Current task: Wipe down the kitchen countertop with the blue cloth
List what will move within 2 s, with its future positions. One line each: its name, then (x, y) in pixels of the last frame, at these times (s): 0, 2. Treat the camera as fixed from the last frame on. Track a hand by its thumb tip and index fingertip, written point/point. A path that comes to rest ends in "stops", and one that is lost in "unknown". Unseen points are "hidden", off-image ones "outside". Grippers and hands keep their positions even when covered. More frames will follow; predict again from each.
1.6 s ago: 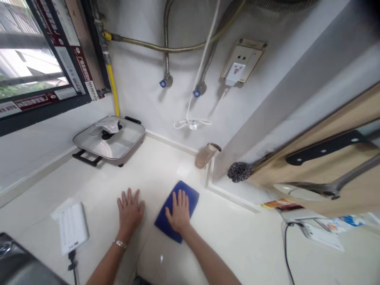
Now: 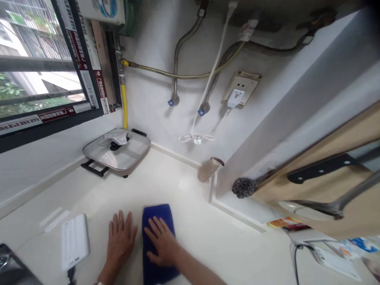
blue cloth: (159, 242) (182, 197)
right hand: (147, 258)/(145, 228) (175, 191)/(182, 183)

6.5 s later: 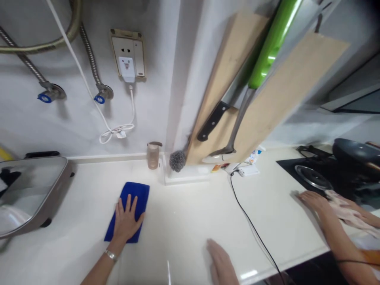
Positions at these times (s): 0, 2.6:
blue cloth: (128, 212) (30, 272)
left hand: (143, 213)/(136, 198) (52, 250)/(34, 250)

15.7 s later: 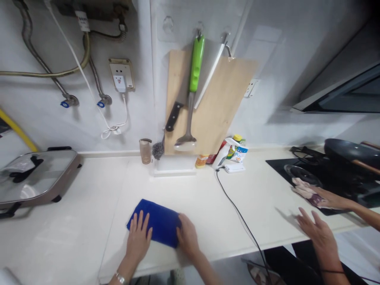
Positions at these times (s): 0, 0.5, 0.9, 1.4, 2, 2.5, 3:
blue cloth: (156, 223) (153, 226) (152, 225) (153, 224) (145, 224) (141, 225) (134, 198)
left hand: (150, 228)/(149, 214) (143, 228)/(144, 217) (147, 216)/(146, 207) (146, 213)/(146, 210) (137, 209)/(138, 202) (160, 240)/(166, 225) (153, 203)/(155, 193)
right hand: (180, 227)/(179, 216) (179, 225)/(178, 220) (179, 223)/(178, 219) (189, 226)/(184, 220) (200, 232)/(196, 224) stops

